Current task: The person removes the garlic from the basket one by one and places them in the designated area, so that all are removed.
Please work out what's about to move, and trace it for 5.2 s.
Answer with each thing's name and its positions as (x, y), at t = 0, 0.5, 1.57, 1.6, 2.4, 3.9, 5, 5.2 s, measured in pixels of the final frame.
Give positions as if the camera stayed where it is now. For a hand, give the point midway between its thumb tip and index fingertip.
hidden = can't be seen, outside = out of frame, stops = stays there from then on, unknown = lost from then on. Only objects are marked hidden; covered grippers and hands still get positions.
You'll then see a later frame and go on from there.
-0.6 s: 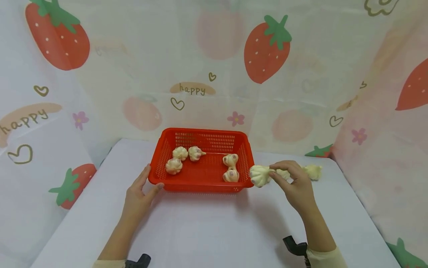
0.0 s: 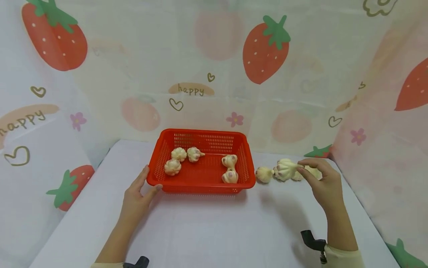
white garlic bulb: (284, 170) (312, 163) (330, 167) (331, 166) (333, 169) (327, 173) hidden hidden
right hand: (291, 165) (313, 162) (332, 164) (333, 164) (332, 163) (324, 166) (312, 162) (302, 161)

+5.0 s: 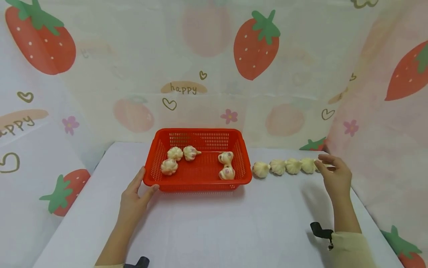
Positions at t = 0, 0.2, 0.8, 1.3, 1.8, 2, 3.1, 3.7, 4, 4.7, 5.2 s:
right hand: (307, 156) (297, 155) (267, 156) (247, 155) (229, 155) (222, 156) (219, 172) stops

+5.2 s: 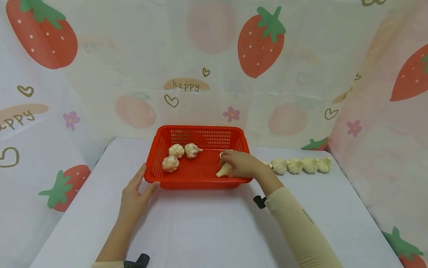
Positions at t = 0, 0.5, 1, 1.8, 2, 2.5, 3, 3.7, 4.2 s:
garlic bulb with purple marks: (226, 170) (227, 169) (222, 170) (227, 163) (231, 160) (245, 161) (260, 169) (270, 179) (270, 182)
right hand: (220, 169) (221, 169) (220, 166) (228, 161) (232, 158) (246, 159) (260, 167) (269, 175) (269, 177)

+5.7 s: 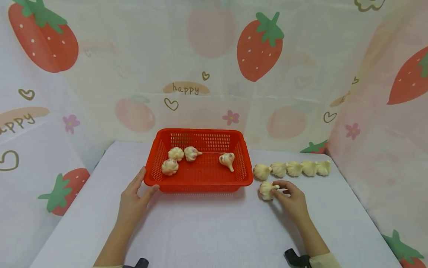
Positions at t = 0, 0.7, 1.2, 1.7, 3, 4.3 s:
right hand: (266, 183) (269, 181) (267, 177) (252, 167) (220, 146) (216, 154)

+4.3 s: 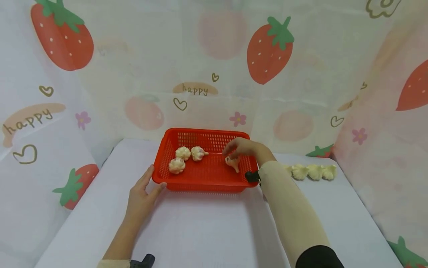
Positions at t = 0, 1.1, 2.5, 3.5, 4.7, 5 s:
garlic bulb with purple marks: (232, 161) (232, 159) (230, 159) (226, 154) (248, 155) (262, 160)
right hand: (223, 154) (224, 158) (222, 161) (219, 149) (245, 148) (261, 155)

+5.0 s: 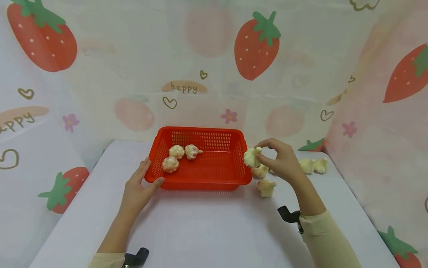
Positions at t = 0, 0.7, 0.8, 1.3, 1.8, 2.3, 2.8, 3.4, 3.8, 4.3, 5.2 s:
garlic bulb with purple marks: (252, 157) (277, 164) (278, 166) (290, 170) (290, 176) (286, 181) (285, 183) stops
right hand: (251, 151) (277, 158) (280, 159) (288, 162) (287, 166) (285, 173) (283, 176) (283, 178) (283, 179) (283, 176) (241, 142)

